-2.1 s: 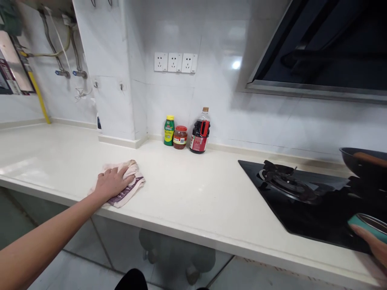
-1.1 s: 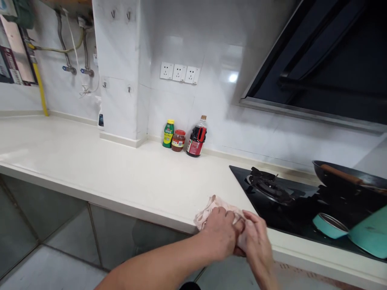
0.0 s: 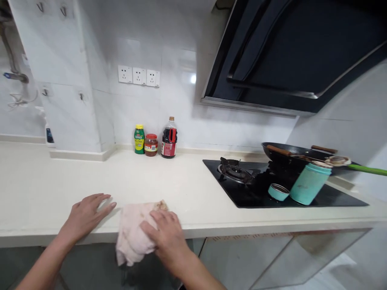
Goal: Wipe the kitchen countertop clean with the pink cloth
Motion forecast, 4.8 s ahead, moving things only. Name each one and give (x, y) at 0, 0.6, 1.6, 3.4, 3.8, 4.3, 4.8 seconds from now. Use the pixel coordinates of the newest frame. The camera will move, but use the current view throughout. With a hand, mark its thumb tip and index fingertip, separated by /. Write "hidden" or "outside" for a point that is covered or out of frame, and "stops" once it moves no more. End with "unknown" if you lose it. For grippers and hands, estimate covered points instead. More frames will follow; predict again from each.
pink cloth with purple print: (140, 231) (244, 220) (206, 187) (162, 196) (142, 193) (193, 167) (217, 211)
left hand: (111, 205)/(110, 198) (113, 206)/(111, 197) (113, 213)/(111, 201) (109, 207)/(110, 201) (107, 208)/(108, 202) (106, 204)/(105, 201) (109, 205)/(108, 200)
right hand: (147, 240)/(143, 226) (243, 224)/(245, 213) (201, 182)/(204, 177) (161, 213)/(165, 194) (146, 197)/(146, 185) (196, 167)/(199, 165) (222, 216)/(221, 201)

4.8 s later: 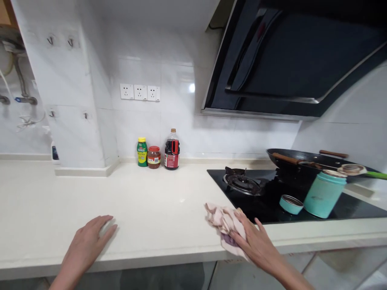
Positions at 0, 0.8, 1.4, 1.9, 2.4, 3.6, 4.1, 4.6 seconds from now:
pink cloth with purple print: (227, 228) (132, 255) (270, 246) (202, 251) (167, 273) (71, 277) (23, 282) (181, 256)
left hand: (113, 226)/(112, 220) (111, 224)/(111, 220) (114, 225)/(112, 219) (116, 225)/(114, 220) outside/(173, 240) outside/(90, 242) outside/(46, 252) (207, 286)/(198, 240)
right hand: (233, 234)/(231, 216) outside/(120, 261) (260, 250)/(262, 234) (192, 275)/(190, 239) outside/(161, 249) unknown

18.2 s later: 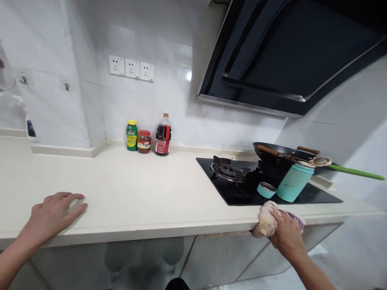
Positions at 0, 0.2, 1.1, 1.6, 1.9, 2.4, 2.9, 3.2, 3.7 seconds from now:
pink cloth with purple print: (275, 221) (257, 223) (156, 229) (208, 210) (206, 201) (164, 186) (171, 215) (210, 202) (190, 169)
left hand: (81, 203)/(81, 199) (83, 203)/(83, 198) (82, 206)/(83, 200) (81, 208)/(83, 201) (81, 209)/(83, 201) (83, 206)/(82, 201) (79, 207)/(81, 203) (80, 208)/(82, 202) (84, 211)/(84, 204)
right hand: (270, 228)/(269, 212) (247, 229)/(247, 214) (163, 236)/(154, 211) (210, 208)/(217, 195) (196, 203)/(201, 190) (151, 194)/(159, 181) (168, 222)/(168, 212) (207, 196)/(206, 194) (178, 166)/(186, 162)

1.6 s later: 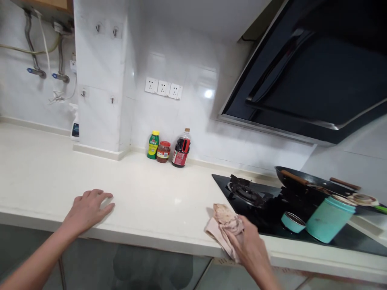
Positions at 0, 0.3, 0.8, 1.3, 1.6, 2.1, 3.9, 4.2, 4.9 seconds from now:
pink cloth with purple print: (227, 230) (224, 219) (182, 197) (189, 227) (228, 222) (206, 183) hidden (225, 228) (187, 184)
right hand: (230, 228)/(238, 215) (213, 220)/(218, 207) (170, 202)/(177, 190) (188, 234)/(186, 223) (226, 214)/(223, 213) (195, 178)/(202, 175) unknown

